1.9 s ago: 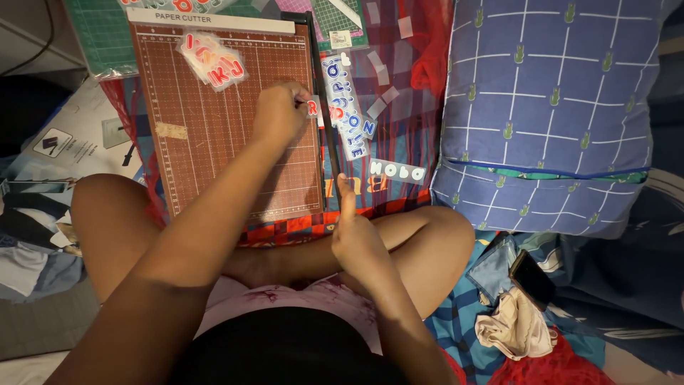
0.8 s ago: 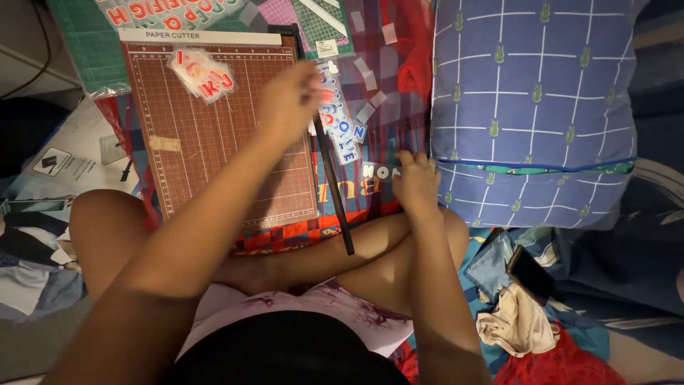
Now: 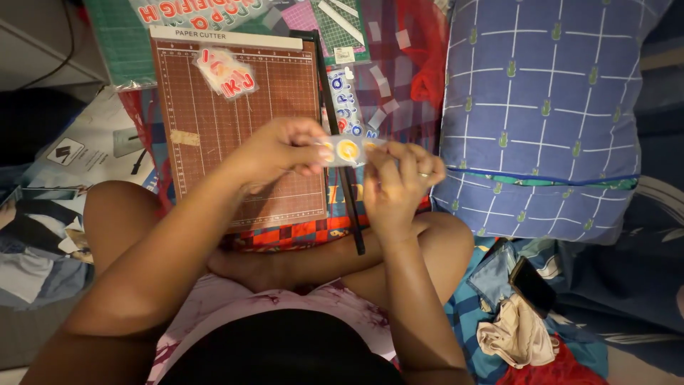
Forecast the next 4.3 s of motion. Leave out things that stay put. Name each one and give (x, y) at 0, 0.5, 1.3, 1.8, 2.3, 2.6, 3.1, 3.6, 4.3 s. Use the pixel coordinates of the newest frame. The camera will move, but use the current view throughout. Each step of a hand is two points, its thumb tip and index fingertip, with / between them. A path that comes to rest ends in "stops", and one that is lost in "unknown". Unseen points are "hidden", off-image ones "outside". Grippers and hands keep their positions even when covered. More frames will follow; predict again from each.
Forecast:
black paper cutter blade arm: (339, 160) (333, 140) (324, 135) (335, 143) (327, 136) (322, 134) (329, 136) (325, 136) (323, 132)
yellow NOPQ sticker strip: (351, 151) (294, 118) (304, 116) (314, 117) (309, 113) (306, 115) (306, 112) (309, 113) (312, 112)
left hand: (320, 152)/(326, 150) (273, 123)/(269, 121) (283, 116)/(278, 114) (292, 119)/(286, 113) (296, 115)/(290, 111) (298, 117)/(291, 112) (291, 109)/(296, 106) (302, 107)/(294, 86) (303, 107)/(296, 85)
right hand: (369, 163)/(373, 148) (342, 218)/(354, 176) (331, 227)/(340, 185) (345, 217)/(352, 178) (337, 230)/(345, 185) (328, 224)/(338, 183) (340, 220)/(348, 178) (336, 226)/(341, 183) (329, 226)/(339, 183)

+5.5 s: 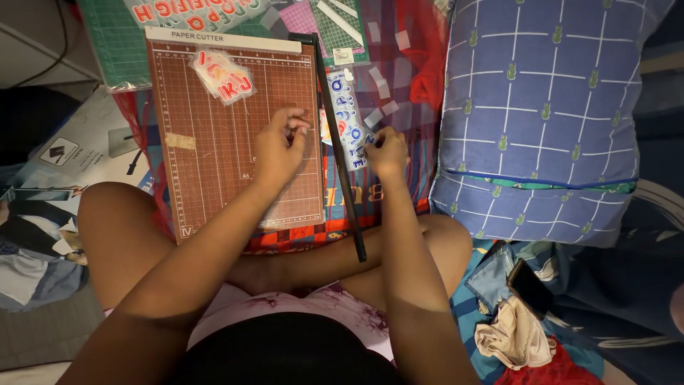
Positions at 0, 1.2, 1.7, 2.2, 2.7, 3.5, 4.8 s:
black paper cutter blade arm: (338, 148) (329, 146) (328, 146) (323, 142) (331, 149) (326, 146) (322, 138)
blue NOPQ sticker strip: (356, 134) (291, 118) (301, 117) (295, 119) (304, 122) (308, 121) (311, 116)
left hand: (301, 129)/(302, 111) (271, 124)/(268, 121) (281, 122)/(274, 115) (281, 122)/(274, 112) (289, 117)/(288, 114) (292, 117)/(286, 115) (306, 111)/(301, 110)
right hand: (367, 144)/(377, 138) (347, 221)/(354, 179) (338, 227)/(349, 186) (328, 229)/(340, 188) (342, 227)/(353, 184) (336, 238)/(346, 195) (327, 230)/(338, 188)

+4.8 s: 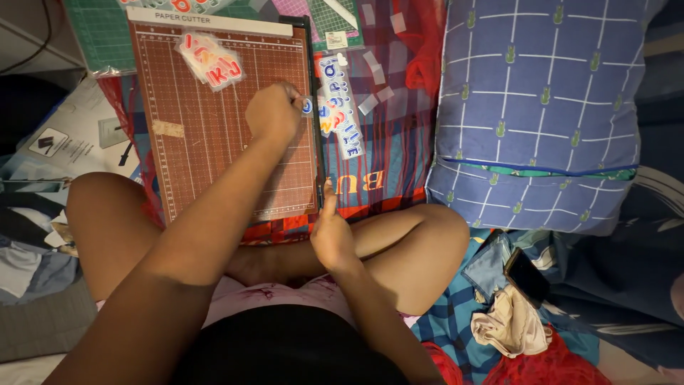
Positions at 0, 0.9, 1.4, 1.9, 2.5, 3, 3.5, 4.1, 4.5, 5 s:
black paper cutter blade arm: (317, 128) (331, 145) (331, 145) (331, 145) (331, 145) (331, 145) (333, 140) (328, 135) (325, 133) (333, 143)
blue NOPQ sticker strip: (307, 106) (362, 107) hidden hidden hidden hidden hidden hidden hidden hidden
blue XYZAAEE sticker strip: hidden (345, 112) (348, 117) (377, 110) (385, 111) (349, 142) (263, 132) (281, 116) (282, 118) (286, 120)
left hand: (302, 100)/(297, 100) (312, 105)/(316, 107) (303, 130)/(307, 128) (309, 136)/(311, 130) (323, 141)/(324, 120) (318, 146)/(320, 139) (233, 132)/(231, 131) (254, 119)/(249, 112) (254, 120)/(248, 111) (261, 122)/(255, 113)
right hand: (324, 222)/(335, 180) (359, 113)/(359, 109) (357, 152)/(370, 151) (406, 151)/(415, 142) (405, 147)/(414, 146) (410, 136)/(418, 131) (338, 210)/(354, 172) (337, 226)/(351, 177) (330, 227)/(343, 183) (345, 222)/(354, 177)

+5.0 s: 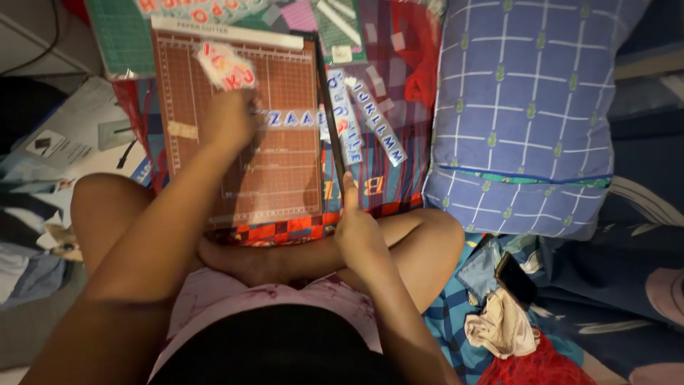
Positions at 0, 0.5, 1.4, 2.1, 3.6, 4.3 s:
black paper cutter blade arm: (335, 139) (326, 135) (326, 134) (324, 132) (317, 131) (318, 127)
blue XYZAAEE sticker strip: (286, 119) (286, 115) (279, 115) (278, 114) (272, 116) (271, 110)
left hand: (263, 120)/(256, 111) (267, 116)/(265, 107) (269, 115)/(265, 105) (294, 144)/(294, 111) (309, 164)/(302, 119) (306, 160)/(304, 115)
right hand: (344, 217)/(353, 173) (335, 226)/(345, 183) (334, 225)/(345, 183) (331, 222)/(341, 182) (326, 222)/(336, 182) (325, 213)/(335, 175)

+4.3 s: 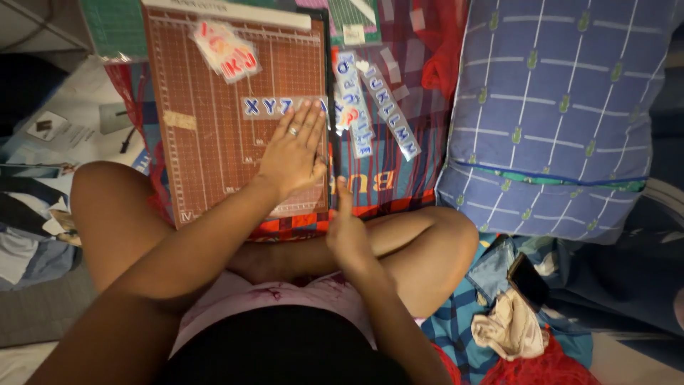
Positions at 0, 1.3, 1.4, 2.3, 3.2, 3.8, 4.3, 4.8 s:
black paper cutter blade arm: (333, 126) (348, 132) (347, 132) (347, 135) (347, 135) (347, 135) (347, 135) (342, 131)
blue XYZAAEE sticker strip: (286, 106) (285, 118) (283, 118) (287, 119) (307, 127) (319, 123) (304, 115) (304, 108)
left hand: (320, 159)/(319, 113) (296, 168)/(285, 118) (298, 163)/(288, 117) (304, 163)/(297, 115) (307, 137)/(307, 99) (309, 133)/(308, 121) (279, 113)/(277, 107) (279, 109)/(276, 107)
right hand: (336, 214)/(349, 176) (350, 207)/(364, 166) (346, 205)/(362, 165) (326, 124)/(329, 113) (339, 111)/(341, 112) (354, 111)/(358, 111) (360, 188)/(369, 161) (345, 221)/(357, 178)

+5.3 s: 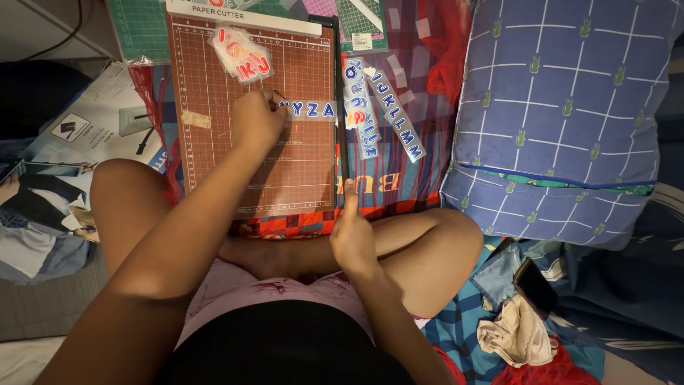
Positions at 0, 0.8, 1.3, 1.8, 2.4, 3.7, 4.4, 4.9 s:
black paper cutter blade arm: (343, 128) (343, 134) (340, 135) (340, 134) (344, 137) (346, 132) (340, 125) (355, 137)
blue XYZAAEE sticker strip: (308, 109) (313, 107) (310, 109) (314, 111) (323, 112) (329, 109) (333, 106) (341, 120)
left hand: (287, 109)/(286, 106) (296, 107)/(292, 110) (300, 111)/(295, 110) (303, 110)/(296, 106) (304, 113)/(303, 111) (321, 104)/(319, 102) (324, 102)/(321, 103) (340, 117)/(338, 115)
right hand: (343, 222)/(354, 181) (346, 224)/(357, 178) (342, 227)/(353, 185) (345, 230)/(356, 184) (347, 229)/(357, 185) (350, 226)/(361, 179) (340, 222)/(353, 180) (368, 187)/(374, 162)

